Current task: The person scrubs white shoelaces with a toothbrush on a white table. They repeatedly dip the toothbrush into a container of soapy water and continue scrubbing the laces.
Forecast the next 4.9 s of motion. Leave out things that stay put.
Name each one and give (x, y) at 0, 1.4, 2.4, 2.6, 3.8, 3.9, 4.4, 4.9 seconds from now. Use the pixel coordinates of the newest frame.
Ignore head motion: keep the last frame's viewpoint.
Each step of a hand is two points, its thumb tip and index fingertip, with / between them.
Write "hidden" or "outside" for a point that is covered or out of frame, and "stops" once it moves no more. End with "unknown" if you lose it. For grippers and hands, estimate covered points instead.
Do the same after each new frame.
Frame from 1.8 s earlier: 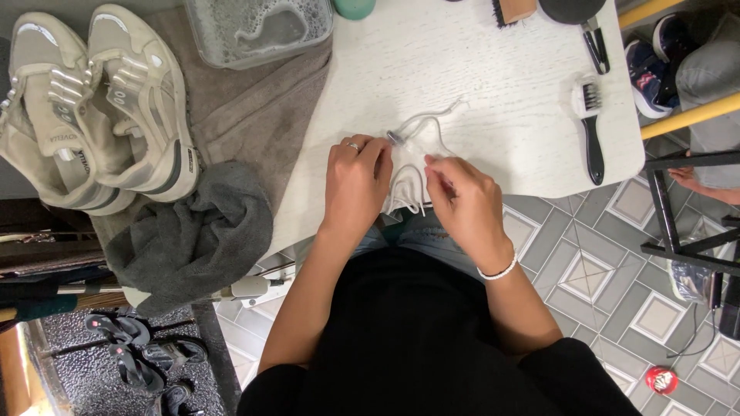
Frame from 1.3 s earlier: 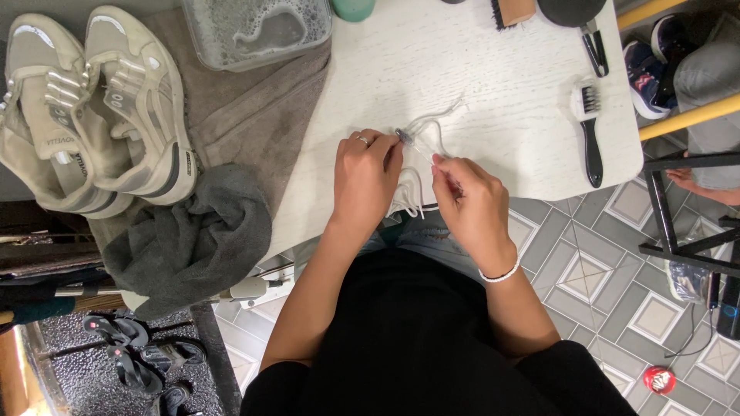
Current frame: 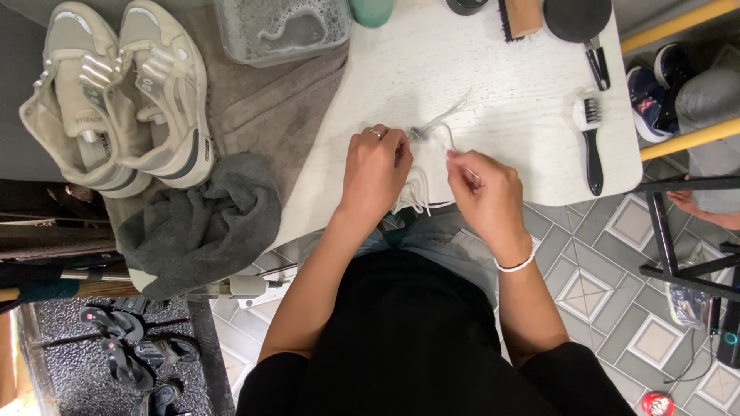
toothbrush: (451, 159) (450, 157) (458, 156) (463, 148) (463, 150) (469, 144) (466, 148) (458, 147)
left hand: (402, 149)/(401, 147) (407, 146)/(409, 142) (408, 148)/(407, 144) (411, 144)/(407, 134) (415, 134)/(417, 133) stops
right hand: (451, 165)/(448, 166) (451, 165)/(446, 164) (461, 161)/(456, 163) (465, 156)/(462, 158) (463, 158)/(461, 159) (471, 152)/(467, 153) (473, 155)/(466, 158) (459, 160)/(454, 158)

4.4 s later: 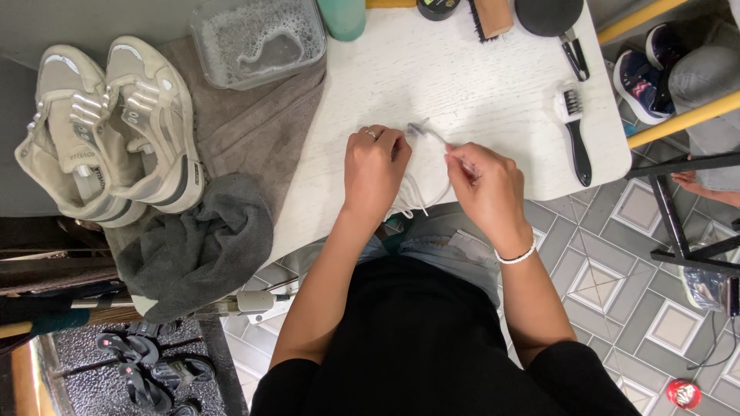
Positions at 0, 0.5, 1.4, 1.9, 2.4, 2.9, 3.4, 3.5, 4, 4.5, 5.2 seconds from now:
toothbrush: (447, 151) (439, 151) (440, 154) (439, 154) (444, 150) (436, 217) (432, 165) (436, 158) (453, 142) (458, 140) (438, 154)
white shoelace: (414, 179) (412, 179) (415, 179) (415, 179) (415, 178) (408, 181) (416, 153) (417, 150) (417, 147) (422, 141) (420, 147)
left hand: (398, 141)/(400, 141) (398, 140)/(399, 140) (396, 141)/(398, 141) (396, 142)/(398, 142) (395, 141)/(397, 145) (396, 139)/(397, 139) (394, 143)/(394, 140) (392, 146)/(393, 141) (396, 133)/(394, 125) (402, 117)/(406, 110) (405, 126)/(411, 125)
right hand: (454, 158)/(448, 161) (441, 163)/(437, 162) (443, 162)/(436, 159) (440, 161)/(433, 161) (446, 159)/(440, 159) (440, 218)/(438, 222) (436, 169)/(431, 168) (441, 161)/(436, 164) (459, 148)/(454, 148) (462, 147)/(456, 141) (445, 160)/(438, 160)

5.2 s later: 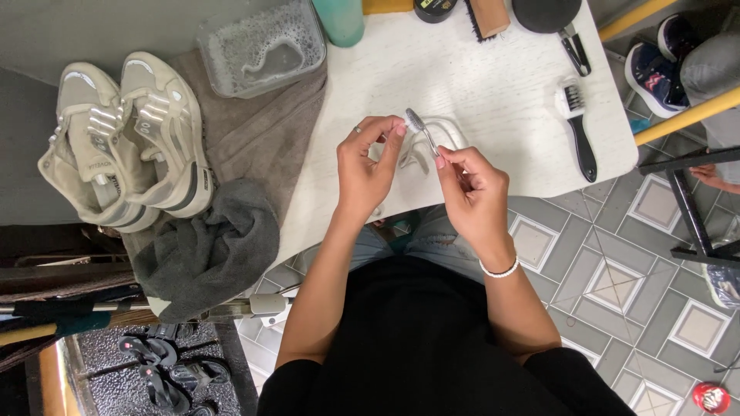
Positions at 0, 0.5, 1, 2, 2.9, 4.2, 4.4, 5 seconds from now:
toothbrush: (437, 153) (434, 154) (431, 152) (434, 156) (436, 156) (444, 173) (449, 179) (432, 198)
left hand: (403, 126)/(409, 125) (397, 122)/(404, 123) (402, 124)/(407, 121) (400, 130)/(409, 134) (388, 124)/(400, 131) (373, 148)/(371, 133) (378, 180)/(374, 153) (390, 215)/(365, 198)
right hand: (444, 159)/(437, 159) (440, 161)/(431, 162) (437, 159)/(430, 163) (442, 164)/(433, 167) (440, 166)/(433, 170) (446, 180)/(445, 175) (453, 185)/(449, 180) (436, 204)/(431, 198)

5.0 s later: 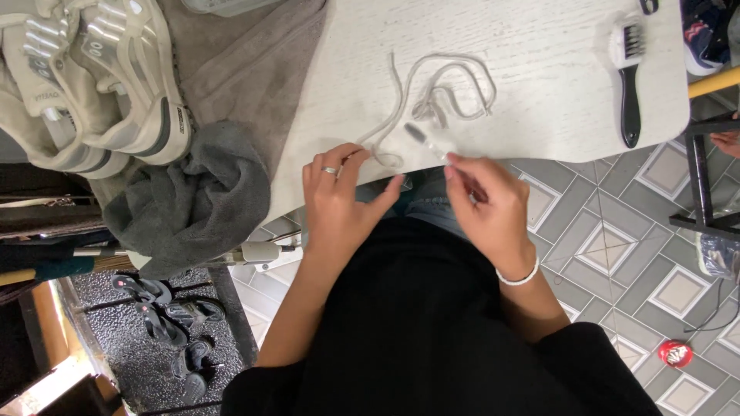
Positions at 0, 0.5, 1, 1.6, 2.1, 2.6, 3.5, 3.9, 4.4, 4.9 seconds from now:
toothbrush: (449, 159) (450, 141) (465, 138) (469, 137) (431, 154) (448, 138) outside (447, 29) (430, 79) (463, 125)
white shoelace: (437, 101) (442, 96) (452, 89) (459, 85) (461, 81) (460, 75) (460, 84) (443, 92) (452, 73) (460, 73)
left hand: (397, 176)/(369, 155) (395, 158)/(375, 140) (379, 144)/(381, 141) (349, 146)/(348, 144) (378, 137)/(380, 132) (377, 140)/(376, 139) (375, 161)/(406, 143) (404, 128)/(407, 133) (408, 129)/(419, 119) (409, 122)/(418, 110)
right hand: (452, 167)/(447, 160) (455, 144)/(450, 144) (473, 143)/(469, 144) (479, 139)/(474, 141) (428, 161)/(424, 166) (452, 148)/(446, 150) outside (455, 39)/(448, 37) (436, 93)/(426, 82) (466, 144)/(463, 129)

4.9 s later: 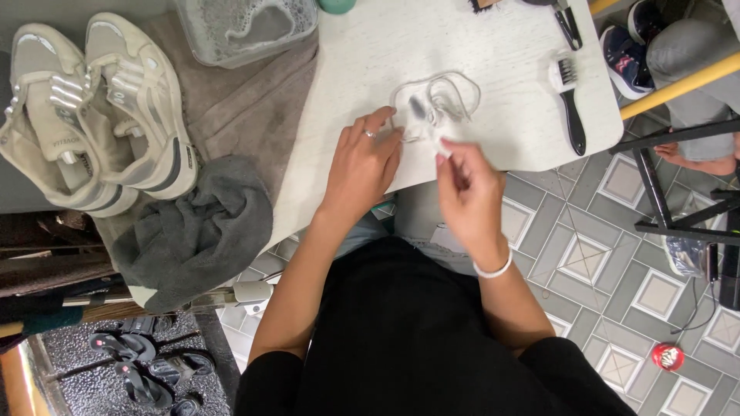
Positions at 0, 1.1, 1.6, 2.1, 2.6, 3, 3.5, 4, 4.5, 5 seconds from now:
toothbrush: (439, 142) (431, 153) (429, 150) (426, 159) (431, 157) (447, 145) (441, 143) (430, 148) (437, 141) (444, 137)
right hand: (445, 158)/(440, 146) (433, 163)/(428, 168) (431, 161)/(427, 170) (428, 168)/(423, 173) (430, 170)/(427, 175) (451, 159)/(446, 165) (443, 154)/(440, 162) (432, 159)/(428, 164) (438, 151)/(432, 158) (449, 149)/(443, 154)

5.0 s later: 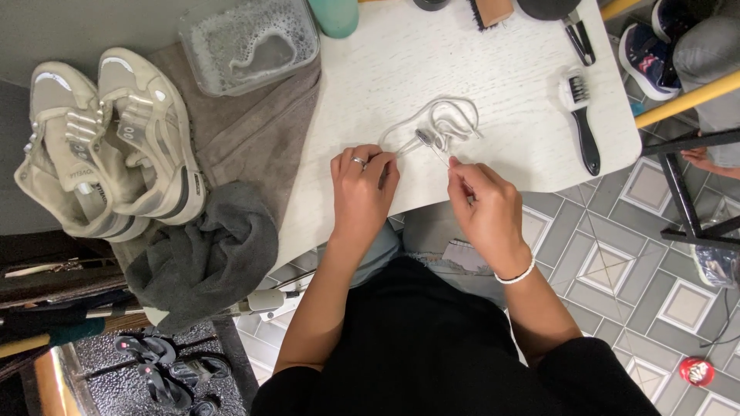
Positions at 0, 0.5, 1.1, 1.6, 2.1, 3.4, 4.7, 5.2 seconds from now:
toothbrush: (450, 162) (438, 175) (442, 168) (438, 173) (438, 173) (440, 168) (439, 157) (422, 172)
right hand: (455, 174)/(449, 178) (435, 185)/(429, 190) (444, 176)/(437, 181) (439, 184)/(431, 187) (439, 182)/(434, 188) (444, 171)/(438, 178) (441, 168)/(437, 175) (424, 180)/(419, 187)

